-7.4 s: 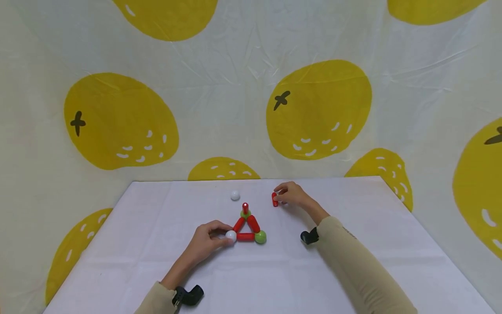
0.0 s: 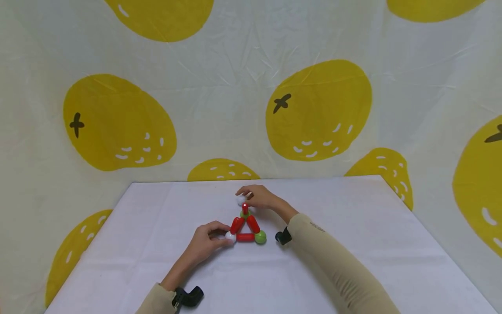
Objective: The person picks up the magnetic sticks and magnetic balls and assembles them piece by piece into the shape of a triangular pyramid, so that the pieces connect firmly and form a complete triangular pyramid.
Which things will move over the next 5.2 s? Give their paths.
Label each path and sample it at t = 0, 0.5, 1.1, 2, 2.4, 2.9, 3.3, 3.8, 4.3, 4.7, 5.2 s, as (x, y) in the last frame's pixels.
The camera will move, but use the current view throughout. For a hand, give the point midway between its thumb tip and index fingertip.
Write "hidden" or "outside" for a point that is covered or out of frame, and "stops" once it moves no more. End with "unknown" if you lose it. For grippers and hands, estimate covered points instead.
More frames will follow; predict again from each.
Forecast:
white magnetic ball: (242, 201) (245, 202) (246, 203) (252, 201) (250, 202) (246, 204) (244, 203) (244, 204) (240, 209) (239, 216) (238, 215)
right hand: (245, 200) (248, 202) (249, 202) (255, 203) (253, 204) (249, 204) (246, 203) (245, 205) (241, 211) (240, 217) (238, 219)

